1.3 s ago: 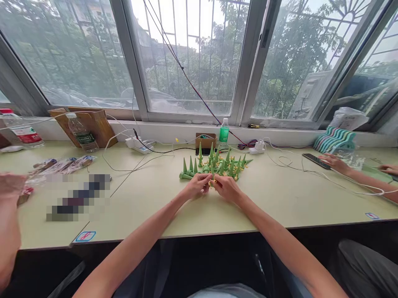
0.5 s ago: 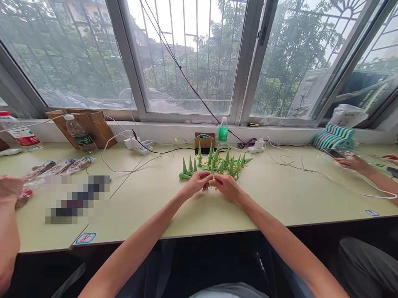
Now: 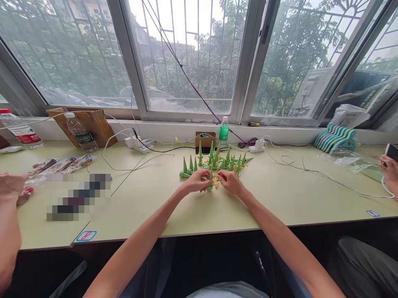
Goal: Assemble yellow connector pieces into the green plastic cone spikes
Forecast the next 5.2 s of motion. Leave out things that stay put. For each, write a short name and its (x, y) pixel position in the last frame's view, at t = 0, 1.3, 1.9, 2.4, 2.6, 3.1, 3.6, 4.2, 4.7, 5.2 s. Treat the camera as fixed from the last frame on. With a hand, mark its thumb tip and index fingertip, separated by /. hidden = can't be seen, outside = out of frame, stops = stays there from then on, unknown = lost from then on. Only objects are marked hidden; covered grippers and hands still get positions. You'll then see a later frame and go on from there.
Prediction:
green plastic cone spike: (210, 186) (209, 179) (209, 179) (209, 179) (209, 179) (208, 180) (209, 179) (207, 172) stops
left hand: (216, 181)/(210, 181) (211, 185)/(211, 182) (218, 186)/(213, 180) (217, 188)/(212, 180) (217, 188)/(213, 180) (216, 189)/(212, 181) (214, 189)/(212, 182) (214, 179)/(211, 176) stops

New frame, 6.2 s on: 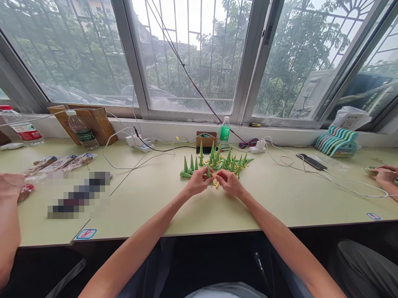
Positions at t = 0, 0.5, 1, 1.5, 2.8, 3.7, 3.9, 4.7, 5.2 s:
right hand: (216, 176)/(216, 180) (217, 175)/(221, 182) (218, 173)/(223, 185) (216, 176)/(217, 177) (218, 173)/(222, 184) (216, 175)/(220, 183) (218, 173)/(220, 182) (216, 177)/(218, 179) (216, 176)/(217, 178)

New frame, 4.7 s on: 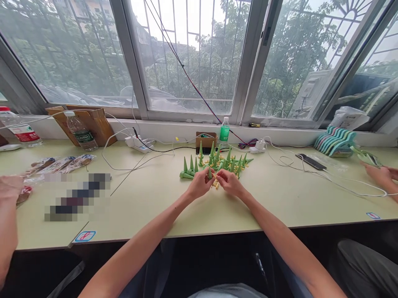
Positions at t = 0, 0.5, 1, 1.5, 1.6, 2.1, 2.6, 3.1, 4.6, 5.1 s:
green plastic cone spike: (210, 174) (210, 173) (210, 175) (211, 175) (211, 175) (212, 175) (212, 175) (215, 180) (222, 175) (223, 176)
right hand: (216, 177)/(218, 180) (216, 177)/(216, 179) (217, 176)/(224, 183) (217, 176)/(218, 180) (217, 177)/(218, 181) (218, 175)/(224, 183) (220, 172)/(223, 180) (214, 179)/(216, 180) (224, 169)/(227, 174) (222, 169)/(225, 172)

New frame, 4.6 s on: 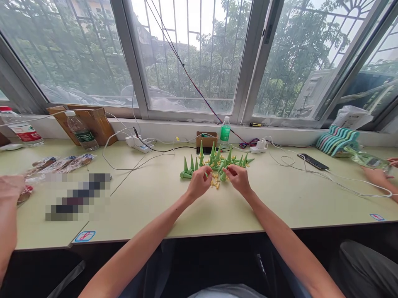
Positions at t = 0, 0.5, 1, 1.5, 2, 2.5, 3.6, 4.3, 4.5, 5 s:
left hand: (212, 175)/(212, 174) (212, 175)/(213, 175) (212, 176)/(213, 176) (212, 175)/(213, 176) (212, 176)/(213, 176) (210, 174)/(212, 175) (201, 175)/(203, 172) (196, 180)/(198, 178) stops
right hand: (225, 169)/(227, 174) (223, 169)/(225, 172) (232, 171)/(231, 176) (233, 178)/(228, 178) (232, 180)/(231, 183) (232, 166)/(231, 168) (216, 180)/(214, 177) stops

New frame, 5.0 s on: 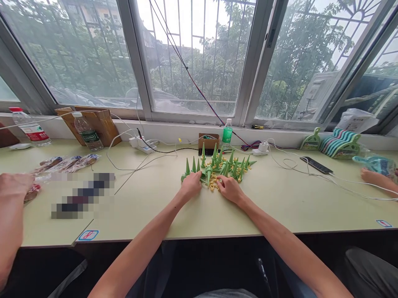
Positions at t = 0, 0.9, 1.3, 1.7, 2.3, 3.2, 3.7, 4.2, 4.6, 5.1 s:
left hand: (198, 182)/(201, 180) (207, 167)/(205, 174) (209, 180)/(205, 184) (206, 184)/(203, 186) (206, 173)/(202, 179) (205, 173)/(201, 178) (207, 177)/(203, 182) (210, 172)/(207, 174) (210, 170)/(208, 174) (210, 169)/(207, 175)

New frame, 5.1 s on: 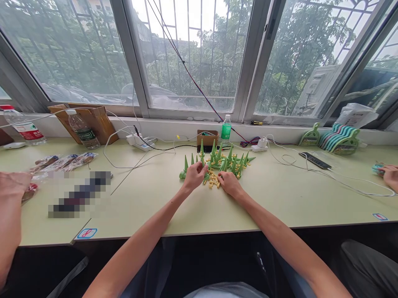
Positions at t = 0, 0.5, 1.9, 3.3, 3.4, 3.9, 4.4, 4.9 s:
green plastic cone spike: (205, 176) (205, 177) (207, 177) (209, 177) (210, 177) (213, 174) (216, 176) (216, 185)
left hand: (208, 166)/(205, 172) (208, 165)/(205, 173) (209, 166)/(206, 174) (211, 167)/(207, 175) (211, 168)/(207, 175) (210, 169)/(216, 175) (215, 168)/(214, 172) (217, 177)/(216, 175)

